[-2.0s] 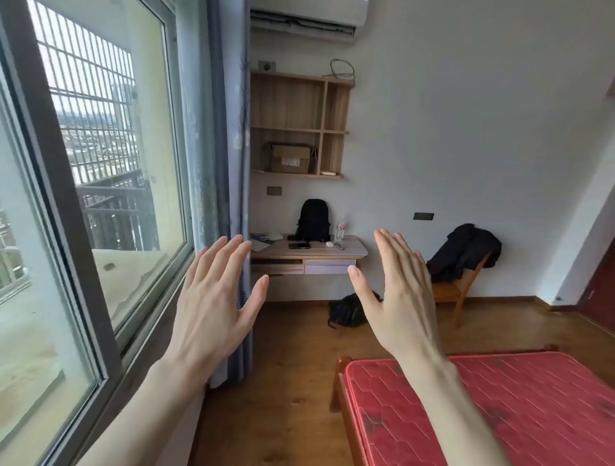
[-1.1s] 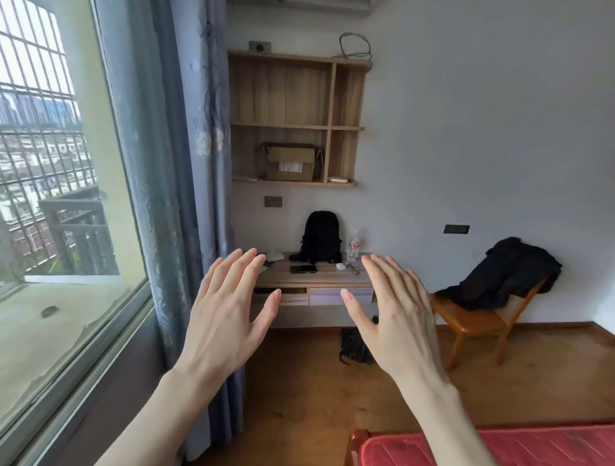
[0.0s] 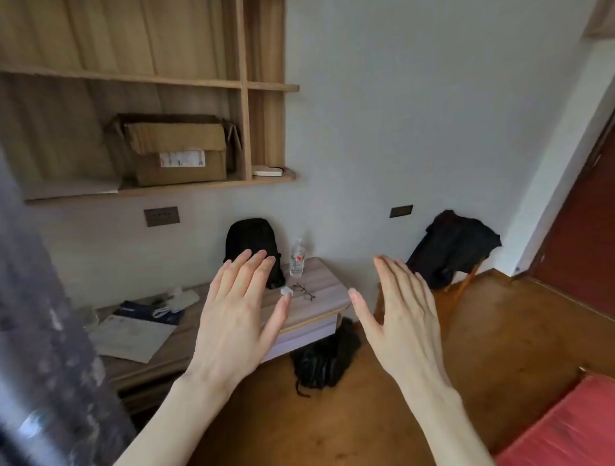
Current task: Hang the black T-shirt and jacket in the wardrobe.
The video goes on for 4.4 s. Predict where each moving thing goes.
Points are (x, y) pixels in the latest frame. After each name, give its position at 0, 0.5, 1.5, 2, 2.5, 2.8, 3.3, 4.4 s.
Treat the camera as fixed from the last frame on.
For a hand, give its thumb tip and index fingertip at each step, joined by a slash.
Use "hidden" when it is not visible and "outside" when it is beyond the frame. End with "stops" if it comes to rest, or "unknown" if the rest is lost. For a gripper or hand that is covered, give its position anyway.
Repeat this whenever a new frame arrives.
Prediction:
left hand: (284, 293)/(272, 260) (337, 224)/(329, 209) (438, 192)/(437, 184) (494, 190)/(496, 185) (557, 191)/(557, 186) (571, 189)/(570, 184) (603, 186)/(601, 183) (575, 179)/(565, 175)
right hand: (357, 292)/(378, 260) (374, 231)/(392, 215) (476, 200)/(498, 194) (533, 202)/(559, 199) (586, 201)/(610, 200) (603, 195)/outside outside (584, 176)/(583, 174)

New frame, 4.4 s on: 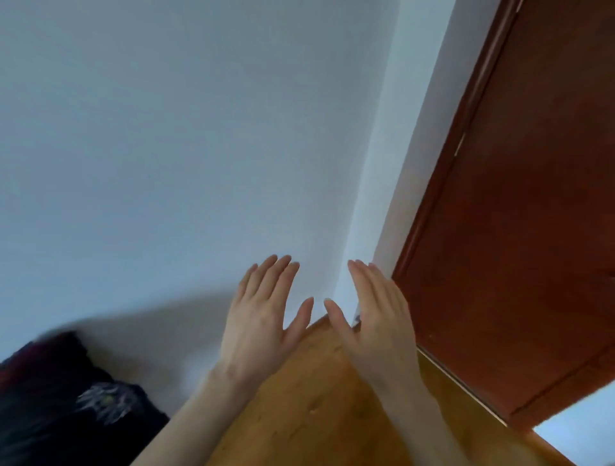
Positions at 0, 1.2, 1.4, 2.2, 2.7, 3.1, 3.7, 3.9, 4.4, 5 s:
maroon jacket with black printed lining: (72, 408) (72, 408) (72, 408) (84, 408) (50, 423) (41, 443) outside outside hidden hidden
left hand: (309, 299)/(294, 265) (79, 407)/(50, 403) (107, 425)/(73, 416) (73, 411)/(18, 421) outside outside outside unknown
right hand: (330, 297)/(348, 264) (86, 377)/(77, 345) (98, 411)/(77, 371) (51, 403)/(72, 400) outside outside outside outside unknown

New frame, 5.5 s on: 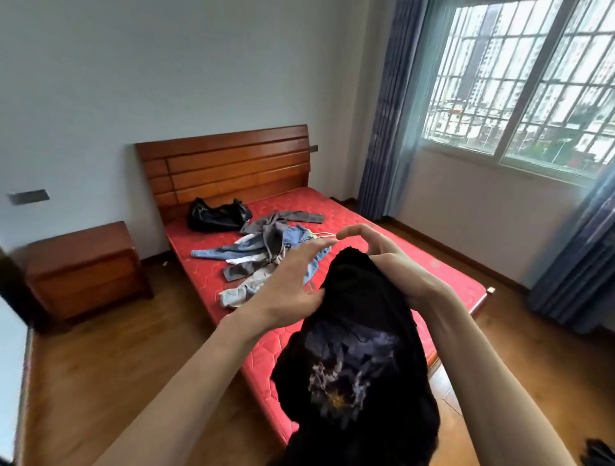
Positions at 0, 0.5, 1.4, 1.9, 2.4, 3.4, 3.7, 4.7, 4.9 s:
maroon jacket with black printed lining: (356, 370) (340, 338) (137, 295) (36, 290) outside outside outside outside outside
left hand: (333, 287)/(338, 249) (296, 256)/(303, 240) (31, 242)/(33, 216) outside outside outside outside unknown
right hand: (350, 268)/(335, 242) (338, 265)/(341, 242) (194, 241)/(182, 227) (95, 207)/(86, 202) (29, 185)/(20, 185) outside outside outside unknown

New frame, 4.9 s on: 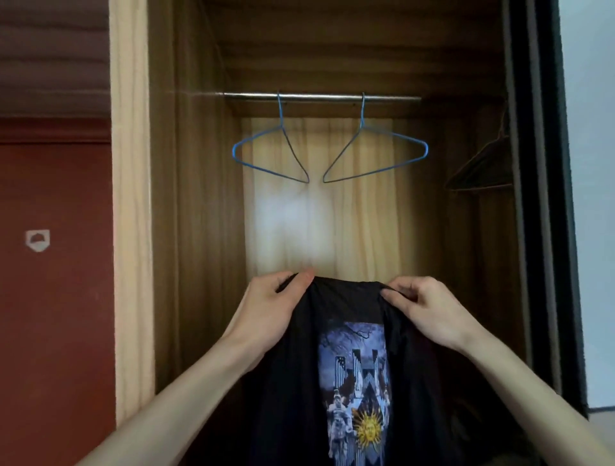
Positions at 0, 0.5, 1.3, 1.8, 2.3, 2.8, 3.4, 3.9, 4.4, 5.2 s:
maroon jacket with black printed lining: (346, 384) (300, 331) (278, 370) (299, 448) outside outside outside outside outside outside
blue wire hanger: (272, 154) (287, 150) (278, 141) (381, 268) outside outside outside outside outside outside
left hand: (312, 265)/(308, 303) (308, 242)/(280, 270) (297, 267)/(284, 298) (308, 325)/(292, 339) (296, 337)/(283, 372) outside outside outside (359, 451)/outside outside
right hand: (381, 290)/(385, 303) (290, 141)/(288, 161) (268, 144)/(266, 145) (373, 221)/(357, 234) (494, 447)/(474, 461) outside outside outside outside (446, 435)/(433, 414)

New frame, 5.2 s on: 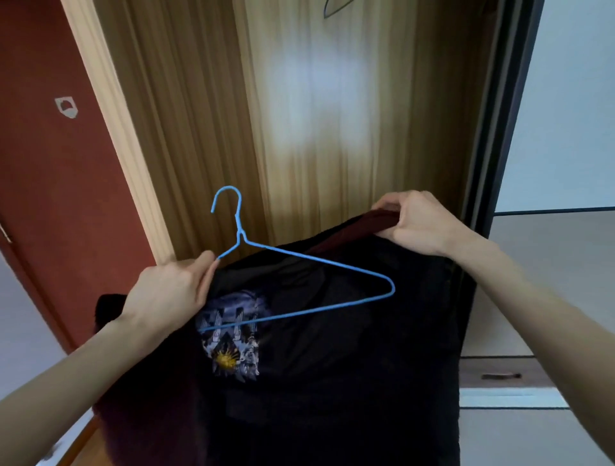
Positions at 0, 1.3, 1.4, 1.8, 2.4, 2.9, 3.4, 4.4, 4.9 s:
maroon jacket with black printed lining: (293, 365) (314, 364) (319, 364) (329, 369) (344, 360) (324, 363) (312, 366) (357, 280) (342, 191)
blue wire hanger: (250, 279) (326, 276) (335, 275) (353, 292) (362, 261) (312, 272) (311, 282) (352, 172) (330, 70)
left hand: (219, 265)/(204, 275) (247, 263)/(231, 285) (251, 261)/(225, 283) (263, 219)/(234, 248) (284, 242)/(257, 242) (268, 264)/(256, 255) (286, 266)/(272, 273) (338, 139)/(313, 152) (306, 44)/(293, 65)
right hand: (374, 231)/(370, 220) (394, 266)/(386, 267) (406, 267)/(395, 259) (431, 280)/(417, 269) (446, 276)/(440, 280) (385, 262)/(382, 250) (387, 269)/(380, 259) (389, 147)/(383, 161) (365, 23)/(371, 23)

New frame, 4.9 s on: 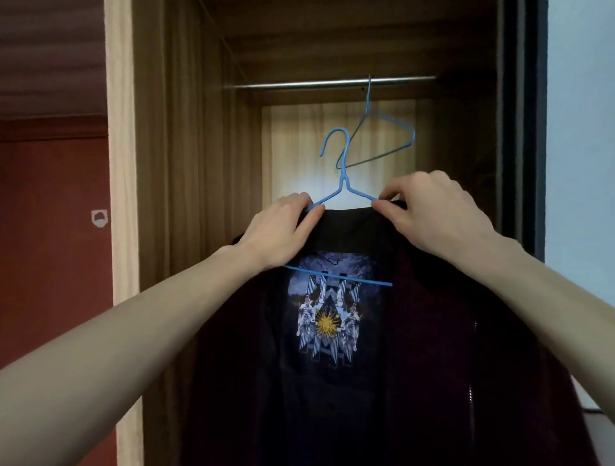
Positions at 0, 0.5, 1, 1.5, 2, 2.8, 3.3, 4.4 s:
maroon jacket with black printed lining: (351, 351) (331, 254) (327, 222) (320, 216) (316, 222) (299, 250) (318, 288) hidden
blue wire hanger: (341, 233) (311, 160) (300, 125) (295, 131) (290, 137) (278, 140) hidden hidden
left hand: (320, 207)/(307, 220) (287, 167)/(284, 165) (290, 140)/(283, 142) (273, 142)/(267, 145) (280, 147)/(275, 154) (275, 192)/(276, 182) (257, 371)/(255, 339) unknown
right hand: (375, 199)/(380, 196) (338, 132)/(353, 133) (325, 97)/(320, 89) (317, 103)/(316, 93) (300, 119)/(313, 109) (295, 187)/(320, 146) (308, 369)/(320, 320) unknown

